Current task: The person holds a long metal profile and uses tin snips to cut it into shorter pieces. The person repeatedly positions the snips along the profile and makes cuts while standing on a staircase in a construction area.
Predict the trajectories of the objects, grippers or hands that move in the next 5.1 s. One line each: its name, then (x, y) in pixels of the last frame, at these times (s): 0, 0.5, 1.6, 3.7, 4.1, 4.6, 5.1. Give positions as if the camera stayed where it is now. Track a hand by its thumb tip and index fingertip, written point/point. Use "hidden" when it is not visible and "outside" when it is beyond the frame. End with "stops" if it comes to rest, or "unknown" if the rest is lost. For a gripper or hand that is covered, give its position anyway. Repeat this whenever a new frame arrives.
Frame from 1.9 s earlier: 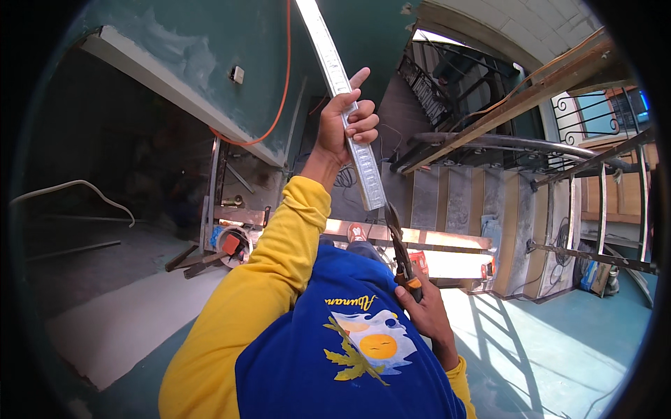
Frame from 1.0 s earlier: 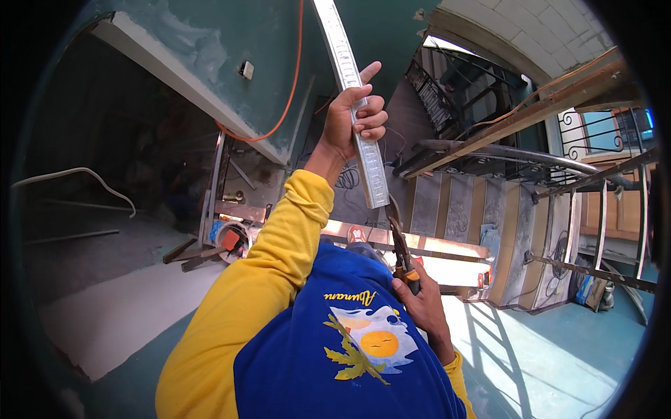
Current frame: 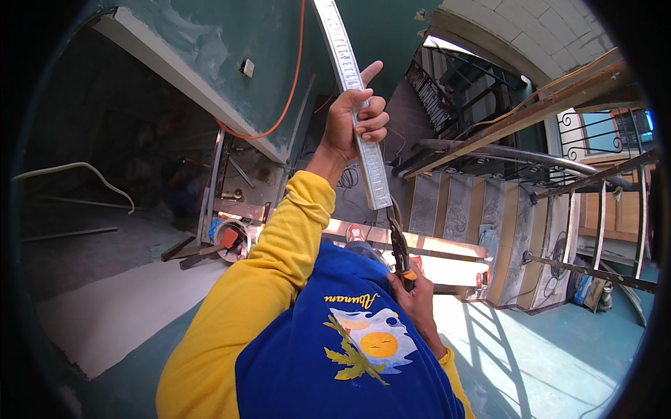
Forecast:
long silver metal profile: (348, 71) (344, 68) (318, 59) (317, 79) (326, 78) (358, 77) (358, 75)
tin snips with orange handles: (401, 249) (418, 250) (407, 228) (423, 243) stops
left hand: (366, 91)/(383, 67) (357, 72)/(377, 69) (332, 68)/(336, 83) (338, 120)/(323, 110) (342, 124)/(331, 91) (370, 127)/(353, 97) (373, 126)/(351, 93)
right hand: (388, 278)/(397, 261) (403, 283)/(422, 253) (420, 247)/(432, 225) (427, 269)/(419, 223) (425, 274)/(427, 232) (433, 280)/(438, 244) (430, 277)/(436, 244)

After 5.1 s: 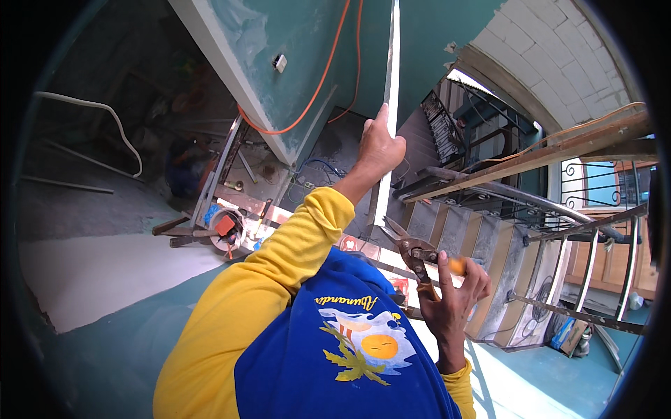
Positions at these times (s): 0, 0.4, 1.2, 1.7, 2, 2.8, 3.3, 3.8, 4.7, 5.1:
long silver metal profile: (392, 90) (384, 89) (391, 92) (380, 99) (388, 106) (387, 104) (388, 107) (395, 109) (392, 106) (385, 104)
tin snips with orange handles: (421, 256) (416, 251) (421, 257) (403, 265) (383, 258) (371, 248) (372, 250) (375, 251) (374, 245) (378, 244)
left hand: (396, 139)/(381, 105) (389, 139)/(375, 103) (393, 140)/(386, 111) (379, 124)/(384, 107) (380, 132)/(390, 112) (381, 134)/(393, 112) (382, 138)/(394, 115) (389, 144)/(404, 118) (387, 144)/(398, 114) (381, 137)/(392, 107)
right hand: (427, 288)/(439, 254) (419, 281)/(433, 249) (415, 296)/(424, 247) (401, 302)/(400, 259) (394, 292)/(384, 256) (387, 285)/(369, 242) (387, 284)/(370, 245) (381, 283)/(369, 251) (378, 277)/(368, 251) (385, 275)/(380, 248)

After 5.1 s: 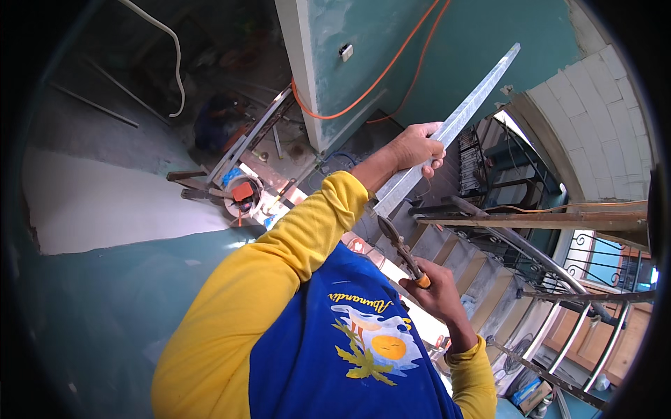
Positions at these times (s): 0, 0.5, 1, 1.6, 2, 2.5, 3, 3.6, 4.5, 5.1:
long silver metal profile: (451, 128) (461, 119) (460, 128) (459, 121) (445, 104) (461, 112) (467, 111) (467, 112) (463, 110) (460, 90)
tin snips with orange handles: (406, 256) (403, 266) (405, 264) (402, 256) (389, 253) (395, 245) (403, 235) (404, 232) (409, 228) (436, 251)
left hand: (439, 158)/(455, 133) (450, 150)/(465, 128) (457, 152)/(470, 131) (454, 147)/(466, 125) (436, 125)/(452, 111) (452, 133)/(469, 118) (458, 136)/(474, 118) (457, 138)/(473, 122) (455, 139)/(470, 122) (456, 115)/(463, 101)
right hand: (403, 287)/(406, 260) (395, 295)/(401, 263) (398, 293)/(400, 266) (392, 284)/(396, 258) (376, 284)/(384, 251) (384, 273)/(393, 240) (393, 269)/(402, 235) (397, 267)/(401, 235) (401, 259)/(404, 237) (414, 264)/(427, 246)

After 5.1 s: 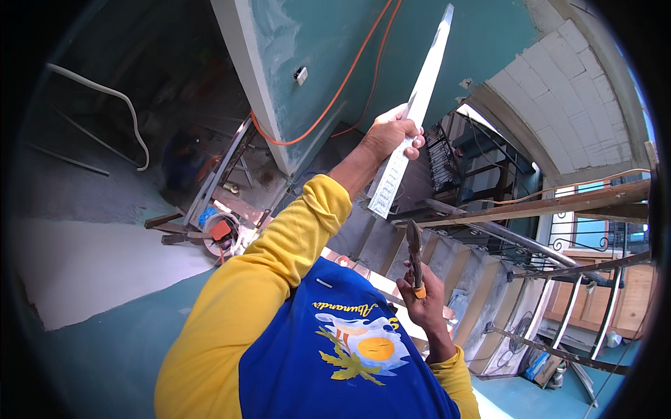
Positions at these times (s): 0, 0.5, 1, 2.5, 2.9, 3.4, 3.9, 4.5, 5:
long silver metal profile: (417, 105) (429, 106) (424, 118) (393, 139) (391, 145) (393, 153) (389, 153) (391, 159) (397, 169)
tin snips with orange handles: (416, 267) (436, 286) (415, 259) (442, 245) (441, 247) (442, 312) (477, 245) (457, 236) (436, 238)
left hand: (416, 132)/(422, 115) (428, 135)/(433, 118) (423, 149)/(428, 134) (413, 157)/(407, 151) (409, 163)/(404, 157) (422, 161)/(413, 152) (417, 165)/(411, 152) (412, 171)/(407, 167) (410, 178)/(405, 176)
right hand: (397, 283)/(407, 264) (411, 279)/(425, 265) (414, 278)/(424, 260) (451, 266)/(458, 244) (440, 277)/(451, 255) (465, 284)/(473, 268) (472, 268)/(482, 250) (458, 257)/(466, 239) (451, 253)/(455, 236)

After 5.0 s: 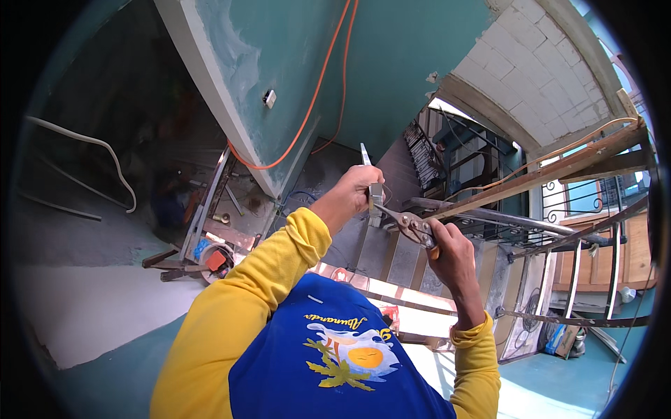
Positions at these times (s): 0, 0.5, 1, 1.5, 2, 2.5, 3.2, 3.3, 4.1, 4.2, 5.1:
long silver metal profile: (369, 170) (371, 187) (409, 186) (352, 163) (280, 190) (241, 191) (262, 193) (261, 197) (218, 177) (219, 176) (196, 160)
tin snips with orange handles: (417, 229) (429, 211) (397, 218) (370, 189) (310, 173) (380, 249) (319, 191) (316, 191) (329, 217) (319, 208) (343, 256)
left hand: (384, 176)/(378, 175) (384, 184)/(388, 173) (398, 175)/(416, 185) (322, 155)/(343, 158) (317, 212)/(322, 211) (208, 165)/(225, 165) (282, 197)/(279, 190) (280, 198)/(280, 194) (223, 178)/(239, 179) (236, 187)/(245, 186) (218, 178)/(220, 175)
right hand: (436, 242)/(436, 224) (402, 228)/(413, 221) (375, 214)/(389, 205) (355, 209)/(364, 196) (316, 200)/(323, 190) (382, 272)/(386, 262) (308, 226)/(311, 216) (306, 224)/(309, 217) (312, 259)/(315, 237) (305, 245)/(307, 230) (355, 295)/(346, 272)

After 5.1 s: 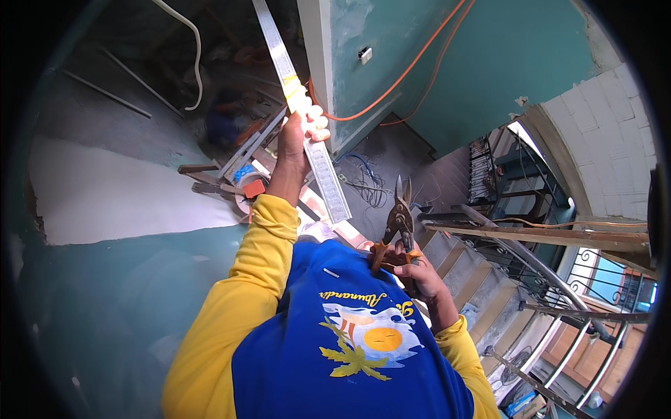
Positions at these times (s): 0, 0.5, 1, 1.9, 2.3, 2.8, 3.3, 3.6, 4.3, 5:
tin snips with orange handles: (398, 228) (403, 252) (396, 244) (395, 238) (394, 237) (394, 235) (399, 230) (400, 238) (395, 238) (394, 232)
left hand: (306, 103)/(307, 102) (309, 87)/(309, 85) (316, 82)/(314, 87) (315, 80)/(314, 90) (312, 79)/(314, 89) (313, 79)/(314, 91) (312, 72)/(313, 81) (320, 76)/(306, 83) (305, 77)/(301, 62) (306, 77)/(302, 62)
right hand: (395, 271)/(395, 245) (398, 281)/(398, 253) (391, 274)/(396, 263) (388, 270)/(392, 252) (389, 268)/(392, 251) (388, 266)/(392, 255) (396, 256)/(402, 244) (395, 265)/(403, 244) (392, 265)/(393, 250) (389, 260)/(391, 244)

